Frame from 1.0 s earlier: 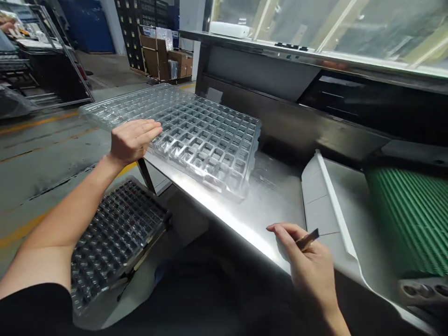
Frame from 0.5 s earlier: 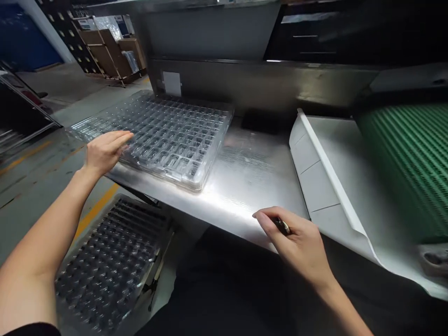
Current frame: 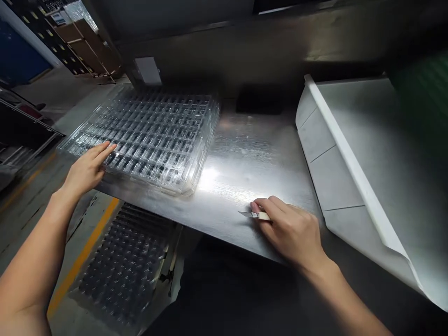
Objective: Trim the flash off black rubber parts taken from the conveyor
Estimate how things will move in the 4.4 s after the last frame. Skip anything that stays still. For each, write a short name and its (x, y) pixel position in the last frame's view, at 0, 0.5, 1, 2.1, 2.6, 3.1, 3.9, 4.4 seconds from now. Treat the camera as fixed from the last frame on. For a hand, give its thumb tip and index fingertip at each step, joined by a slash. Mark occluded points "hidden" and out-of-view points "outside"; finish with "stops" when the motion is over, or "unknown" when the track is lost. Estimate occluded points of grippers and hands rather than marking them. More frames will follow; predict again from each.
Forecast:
clear plastic grid tray: (146, 133) (147, 133) (149, 134) (157, 142) (104, 164) (151, 152) (153, 141) (146, 141)
utility knife with cream handle: (259, 216) (260, 222) (259, 223) (259, 223) (255, 226) (255, 229) stops
left hand: (101, 163)/(116, 143) (109, 167)/(119, 142) (101, 164)/(118, 142) (135, 138)/(154, 117) (100, 140)/(90, 113) (131, 126)/(116, 127) (133, 116)/(126, 111) (122, 108)/(113, 103)
right hand: (259, 205)/(259, 212) (260, 208)/(260, 218) (259, 211)/(260, 219) (259, 216)/(257, 219) (259, 220)/(255, 222) (258, 221)/(257, 226) (255, 219)/(254, 223) (254, 219)/(252, 221)

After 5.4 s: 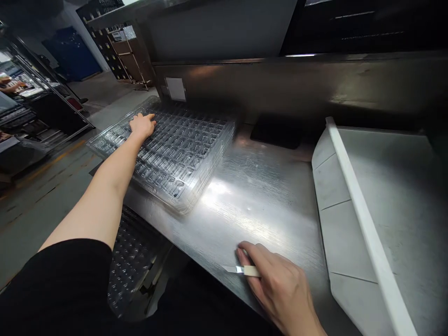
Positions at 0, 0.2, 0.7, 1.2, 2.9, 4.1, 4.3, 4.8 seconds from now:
utility knife with cream handle: (246, 271) (245, 271) (243, 261) (243, 253) (274, 209) (271, 209) (268, 208) (273, 210)
left hand: (156, 121)/(153, 115) (156, 116)/(152, 113) (229, 131)/(230, 122) (226, 125)/(226, 120) (272, 192)/(278, 212) (260, 184)/(263, 191) (263, 188)/(261, 198) (226, 160)/(221, 169)
right hand: (243, 254)/(241, 254) (244, 254)/(242, 257) (255, 256)/(246, 259) (261, 258)/(243, 245) (262, 195)/(255, 184) (267, 194)/(258, 183) (263, 193)/(257, 183) (269, 194)/(261, 182)

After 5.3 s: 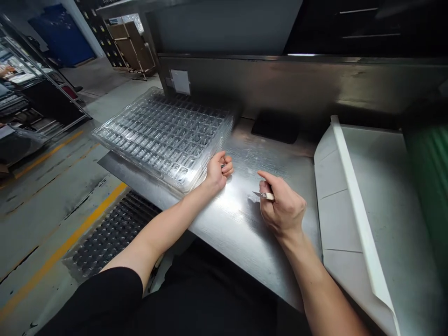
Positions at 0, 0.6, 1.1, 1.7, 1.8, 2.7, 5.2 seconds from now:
utility knife with cream handle: (267, 196) (288, 192) (273, 191) (277, 190) (284, 189) hidden outside
left hand: (226, 150)/(223, 157) (276, 181)/(275, 189) (272, 176)/(269, 186) (272, 172)/(274, 172) (272, 172)/(274, 173) (281, 176)/(272, 176) (360, 178)/(354, 164)
right hand: (263, 182)/(257, 173) (271, 177)/(275, 172) (264, 183)/(262, 165) (270, 178)/(271, 164) (270, 177)/(273, 164) unknown

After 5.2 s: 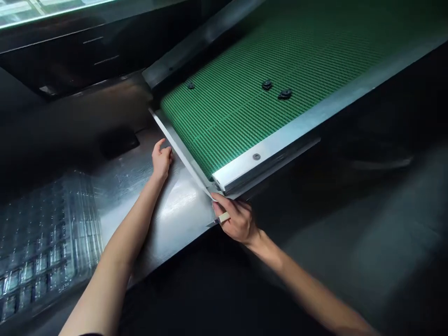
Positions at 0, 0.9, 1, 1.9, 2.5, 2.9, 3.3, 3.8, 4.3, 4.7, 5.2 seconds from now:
utility knife with cream handle: (223, 217) (149, 174) (149, 172) (150, 178) (149, 179) (144, 180) (144, 188) (144, 187) (144, 187) (143, 183) (155, 168)
small black rubber part: hidden (137, 188) (141, 189) (142, 190) (140, 189) (132, 188) (129, 187) stops
left hand: (173, 147)/(168, 140) (136, 188)/(143, 183) (139, 187)/(143, 183) (136, 190)/(142, 187) (138, 191)/(142, 183) (130, 188)/(135, 183) (127, 189)/(131, 183) (128, 189)/(132, 182) (129, 189)/(132, 182) (127, 188)/(132, 185) (129, 180)/(130, 187)
right hand: (218, 205)/(211, 197) (144, 183)/(143, 179) (144, 181)/(145, 179) (143, 188)/(146, 185) (139, 187)/(144, 185) (142, 181)/(139, 182) (142, 188)/(144, 189) (142, 187)/(146, 188) (142, 187)/(145, 188) (139, 185)/(140, 184) (149, 169)/(146, 172)

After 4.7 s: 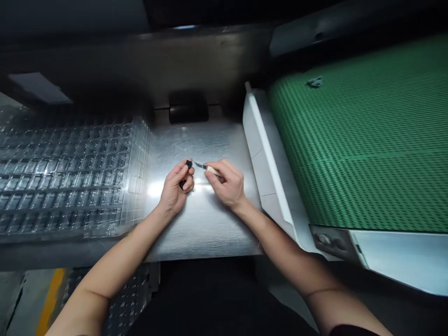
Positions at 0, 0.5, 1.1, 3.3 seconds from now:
utility knife with cream handle: (209, 169) (236, 160) (237, 150) hidden
left hand: (191, 166)/(193, 162) (194, 157)/(191, 164) (333, 59)/(291, 74) outside/(36, 333)
right hand: (206, 170)/(204, 167) (232, 161)/(219, 159) (240, 151)/(221, 156) unknown

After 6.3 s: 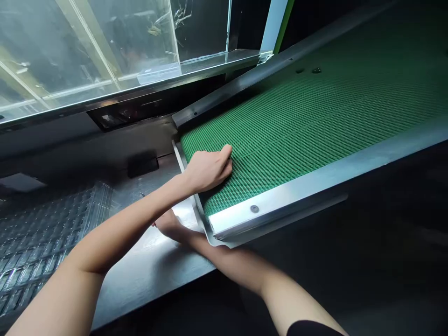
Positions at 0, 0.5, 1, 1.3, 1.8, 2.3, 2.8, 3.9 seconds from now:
utility knife with cream handle: hidden hidden hidden (161, 198) (152, 202) (157, 202) (162, 197) (158, 199)
small black rubber part: hidden hidden (151, 172) (128, 210) (140, 215) (144, 215) (141, 219) (140, 224)
small black rubber part: hidden hidden (156, 165) (132, 204) (145, 210) (149, 209) (153, 203) (151, 210)
left hand: (229, 161)/(227, 162) (225, 161)/(222, 161) (155, 156)/(158, 165) (133, 198)/(132, 207) (143, 204)/(144, 209) (147, 204)/(149, 208) (142, 202)/(150, 205) (148, 207)/(150, 216)

